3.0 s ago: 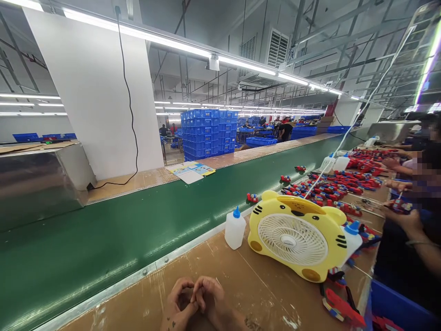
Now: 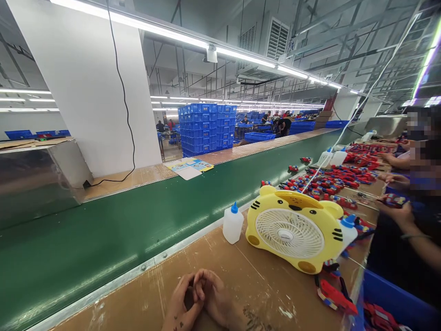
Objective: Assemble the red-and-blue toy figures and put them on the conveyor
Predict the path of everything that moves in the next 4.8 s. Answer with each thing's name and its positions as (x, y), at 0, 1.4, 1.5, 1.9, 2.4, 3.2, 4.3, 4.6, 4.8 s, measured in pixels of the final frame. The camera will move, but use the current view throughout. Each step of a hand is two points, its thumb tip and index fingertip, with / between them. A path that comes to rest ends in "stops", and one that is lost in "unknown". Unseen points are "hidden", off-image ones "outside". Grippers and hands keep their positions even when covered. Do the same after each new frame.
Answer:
right hand: (205, 270)/(196, 283) (205, 270)/(196, 284) (204, 271)/(196, 284) (204, 270)/(197, 283) (205, 270)/(197, 283) (205, 269)/(198, 281) (198, 277)/(194, 288) stops

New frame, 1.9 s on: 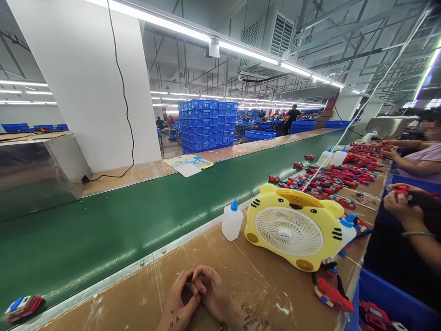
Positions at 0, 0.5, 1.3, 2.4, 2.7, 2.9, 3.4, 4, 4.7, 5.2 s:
red-and-blue toy figure body: (24, 307) (24, 307) (24, 307) (24, 307) (24, 307) (24, 307) (24, 307) (24, 307) outside outside
red-and-blue toy arm with black rod: hidden hidden hidden hidden hidden hidden hidden (136, 318) outside outside
right hand: (203, 267)/(195, 280) (203, 267)/(196, 279) (203, 265)/(196, 278) (197, 274)/(192, 284) (198, 273)/(194, 282) (198, 272)/(194, 281) (196, 271)/(193, 281) (157, 280)/(163, 282) (142, 278)/(141, 263) (195, 267)/(186, 264)

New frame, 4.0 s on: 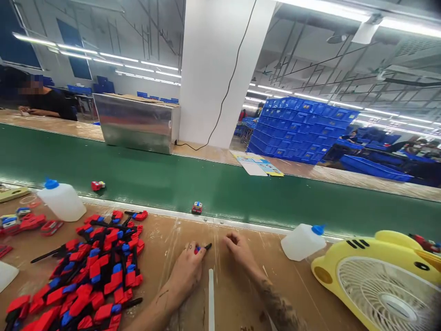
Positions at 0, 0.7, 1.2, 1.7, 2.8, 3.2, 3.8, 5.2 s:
red-and-blue toy figure body: (197, 208) (217, 222) (259, 261) (256, 249) (244, 249) (240, 250) (232, 254) hidden
red-and-blue toy arm with black rod: (202, 248) (197, 250) (206, 265) outside (215, 253) (221, 247) (218, 247) (208, 197)
left hand: (197, 261)/(205, 254) (199, 253)/(199, 252) (226, 284)/(222, 263) outside (245, 274)/(237, 254) (249, 262)/(239, 246) (246, 262)/(236, 248) (216, 204)/(211, 191)
right hand: (222, 236)/(224, 241) (214, 227)/(214, 218) (259, 250)/(247, 243) (266, 253)/(257, 241) (268, 262)/(257, 245) (261, 262)/(253, 245) (240, 269)/(242, 250) (242, 256)/(242, 242)

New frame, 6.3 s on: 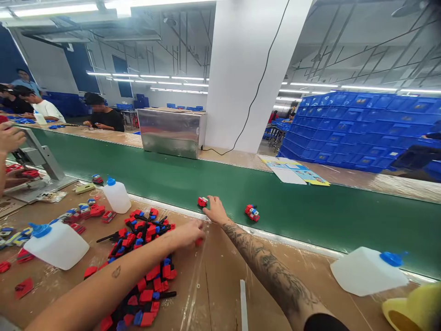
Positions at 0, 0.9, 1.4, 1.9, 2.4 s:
red-and-blue toy figure body: (203, 202) (363, 320) (383, 320) (384, 307) (379, 309)
red-and-blue toy arm with black rod: (199, 241) (237, 261) outside outside (294, 329)
left hand: (194, 242)/(197, 243) (250, 268)/(237, 272) outside outside outside/(296, 315)
right hand: (206, 209)/(206, 198) (299, 300)/(294, 269) (325, 286)/(311, 268) (322, 277)/(311, 264) (317, 294)/(297, 266)

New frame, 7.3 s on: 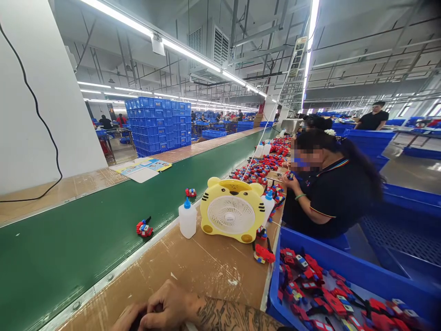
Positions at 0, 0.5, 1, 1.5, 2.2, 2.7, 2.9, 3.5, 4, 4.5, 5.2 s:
red-and-blue toy figure body: hidden hidden hidden hidden hidden hidden hidden outside outside (147, 301) (145, 297)
right hand: (139, 327)/(146, 323) (141, 329)/(147, 323) (141, 324)/(152, 321) (143, 318)/(163, 315) unknown

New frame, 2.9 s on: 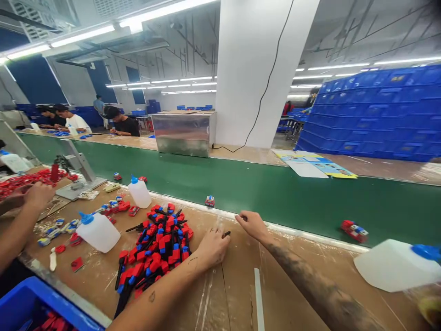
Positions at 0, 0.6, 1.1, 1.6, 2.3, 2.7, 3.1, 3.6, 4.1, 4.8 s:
red-and-blue toy figure body: (210, 200) (216, 203) (306, 246) (331, 273) (331, 269) (324, 268) (304, 261) (302, 256) (281, 230) (263, 207)
red-and-blue toy arm with black rod: (225, 234) (221, 233) (238, 262) outside (317, 295) (296, 257) (290, 249) (292, 240) (265, 196) (262, 201)
left hand: (223, 247)/(226, 242) (214, 243)/(215, 240) (229, 266)/(238, 263) outside (305, 303)/(304, 286) (298, 269)/(286, 251) (293, 262)/(287, 251) (304, 259)/(294, 248) (266, 207)/(262, 202) (231, 210)/(228, 205)
right hand: (237, 215)/(242, 223) (218, 207)/(216, 203) (285, 244)/(281, 232) (317, 259)/(298, 248) (319, 272)/(302, 251) (315, 273)/(300, 253) (289, 267)/(290, 251) (296, 262)/(298, 242) (284, 260)/(290, 241) (287, 260)/(287, 250)

